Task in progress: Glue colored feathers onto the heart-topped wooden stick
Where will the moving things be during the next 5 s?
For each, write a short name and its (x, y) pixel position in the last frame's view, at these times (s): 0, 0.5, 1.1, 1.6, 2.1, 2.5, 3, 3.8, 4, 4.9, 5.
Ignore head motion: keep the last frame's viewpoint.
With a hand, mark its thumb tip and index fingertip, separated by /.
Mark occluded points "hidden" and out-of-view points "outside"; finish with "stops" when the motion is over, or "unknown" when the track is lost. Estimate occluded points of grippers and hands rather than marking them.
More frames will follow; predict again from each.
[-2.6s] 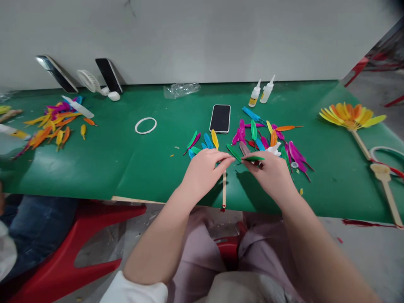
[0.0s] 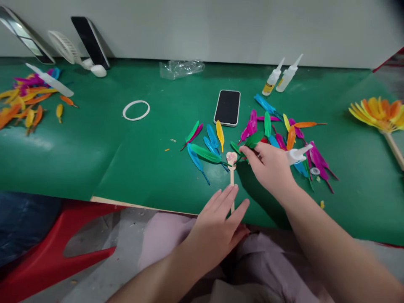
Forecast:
heart-topped wooden stick: (232, 180) (232, 179) (231, 184) (232, 194) (232, 194) (232, 195) (232, 192) (232, 196) stops
green feather: (250, 144) (256, 143) (252, 147) (254, 160) (253, 161) (252, 162) stops
green feather: (205, 154) (205, 154) (205, 160) (201, 172) stops
left hand: (246, 228)/(248, 202) (242, 226)/(248, 203) (242, 231)/(249, 209) (248, 249)/(253, 222) (247, 249)/(251, 222) (247, 248)/(252, 222) (242, 221)/(243, 203) (260, 243)/(244, 203) (260, 244)/(244, 203) (258, 239)/(245, 202) (257, 237)/(245, 201)
right hand: (243, 147)/(255, 162) (244, 148)/(246, 159) (240, 154)/(244, 152) (240, 165)/(252, 159) (242, 162)/(254, 157) (240, 166)/(255, 153) (241, 166)/(254, 155) (241, 165)/(252, 155) (241, 165)/(252, 155) (242, 188)/(233, 179) (241, 188)/(233, 179)

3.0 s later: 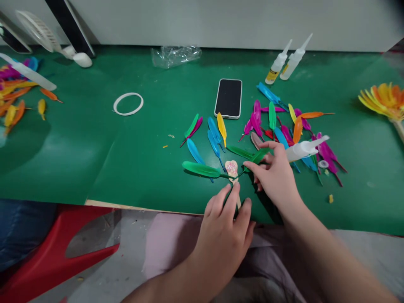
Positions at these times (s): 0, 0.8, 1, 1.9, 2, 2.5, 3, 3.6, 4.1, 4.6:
left hand: (250, 220)/(250, 201) (270, 242)/(250, 201) (270, 244)/(250, 201) (267, 239)/(252, 200) (266, 237)/(252, 199) (262, 229)/(252, 198) (260, 228)/(253, 197) (259, 227)/(251, 200) (259, 226)/(251, 199) (252, 225)/(250, 200)
right hand: (247, 162)/(260, 149) (247, 160)/(258, 149) (247, 160)/(257, 149) (248, 185)/(238, 176) (247, 185)/(238, 175) (247, 187)/(238, 176) (248, 188)/(238, 177) (248, 183)/(240, 170) stops

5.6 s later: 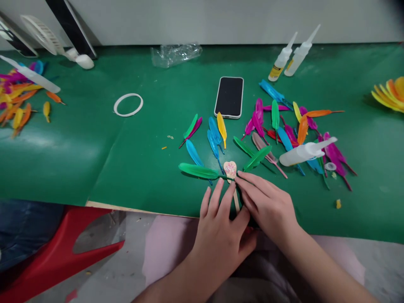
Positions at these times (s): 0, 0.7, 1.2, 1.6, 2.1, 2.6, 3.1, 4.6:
left hand: (254, 229)/(251, 205) (256, 232)/(252, 208) (227, 177)/(230, 174) (221, 176)/(228, 174) stops

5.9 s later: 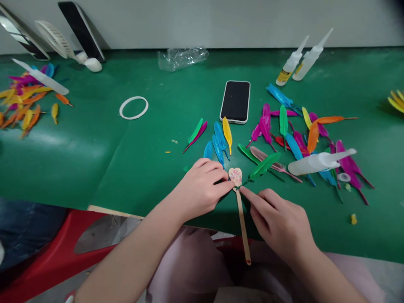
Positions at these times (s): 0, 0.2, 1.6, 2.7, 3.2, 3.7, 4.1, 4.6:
left hand: (226, 185)/(235, 185) (225, 185)/(235, 185) (225, 185)/(234, 183) (225, 185)/(236, 186) (229, 186)/(236, 186) (218, 178)/(220, 176) (247, 244)/(247, 272) (259, 246)/(259, 261)
right hand: (254, 203)/(241, 189) (253, 205)/(240, 191) (248, 211)/(239, 198) (248, 210)/(240, 200) (247, 209)/(238, 199) (276, 194)/(277, 193) (279, 190)/(276, 190) (289, 197)/(290, 193)

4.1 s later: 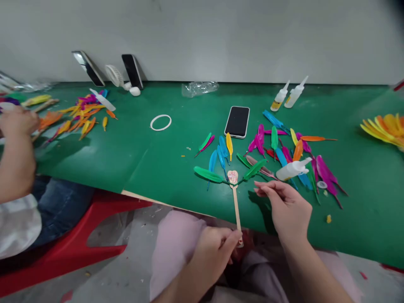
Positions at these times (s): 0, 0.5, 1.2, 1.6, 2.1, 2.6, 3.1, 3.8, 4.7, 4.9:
heart-topped wooden stick: (237, 207) (234, 202) (211, 194) (221, 202) (223, 200) (251, 211) (247, 222) (237, 221) (232, 221) (233, 221)
green feather: (254, 170) (257, 169) (216, 166) (266, 154) (270, 149) (294, 180) (279, 181) (275, 191) (264, 185) (264, 187)
green feather: (210, 175) (207, 174) (184, 157) (169, 174) (174, 162) (221, 174) (208, 194) (199, 201) (192, 205) (193, 206)
left hand: (237, 227)/(237, 251) (246, 227)/(248, 245) (226, 236)/(237, 223) (231, 234)/(234, 219) (223, 224)/(240, 224) (250, 238)/(262, 237) (261, 235)/(254, 212) (245, 215)/(244, 225) (239, 212)/(242, 217) (240, 213)/(240, 220)
right hand: (263, 186)/(261, 187) (266, 188)/(269, 187) (268, 191)/(263, 188) (264, 193)/(257, 190) (252, 196)/(251, 192) (282, 194)/(268, 190) (264, 197)/(260, 193) (254, 203)/(250, 200) (256, 201)/(242, 194) (249, 206)/(238, 196)

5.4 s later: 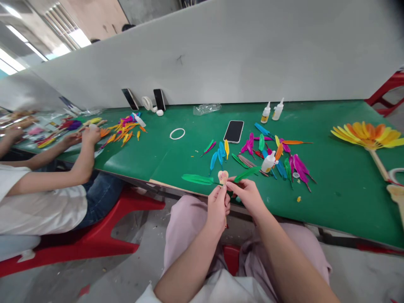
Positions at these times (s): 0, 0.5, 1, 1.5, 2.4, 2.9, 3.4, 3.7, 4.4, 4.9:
heart-topped wooden stick: (224, 193) (224, 193) (216, 188) (218, 178) (218, 178) (220, 188) (229, 192) (233, 189) stops
green feather: (247, 173) (244, 171) (230, 159) (198, 155) (193, 155) (229, 160) (249, 163) (259, 166) (244, 158) (244, 158)
green feather: (199, 179) (197, 180) (190, 176) (243, 158) (239, 152) (207, 159) (204, 170) (207, 173) (201, 182) (202, 180)
left hand: (227, 184)/(226, 195) (229, 188)/(227, 194) (218, 189)/(221, 176) (224, 184)/(222, 174) (222, 173)/(225, 173) (219, 179)/(226, 178) (230, 185)/(237, 191) (230, 188)/(233, 197) (220, 177)/(222, 186) (221, 177)/(222, 187)
right hand: (227, 184)/(223, 181) (228, 182)/(225, 181) (232, 178)/(226, 181) (220, 194)/(219, 194) (222, 192)/(220, 196) (235, 181)/(238, 183) (229, 186)/(226, 186) (231, 182)/(230, 186) stops

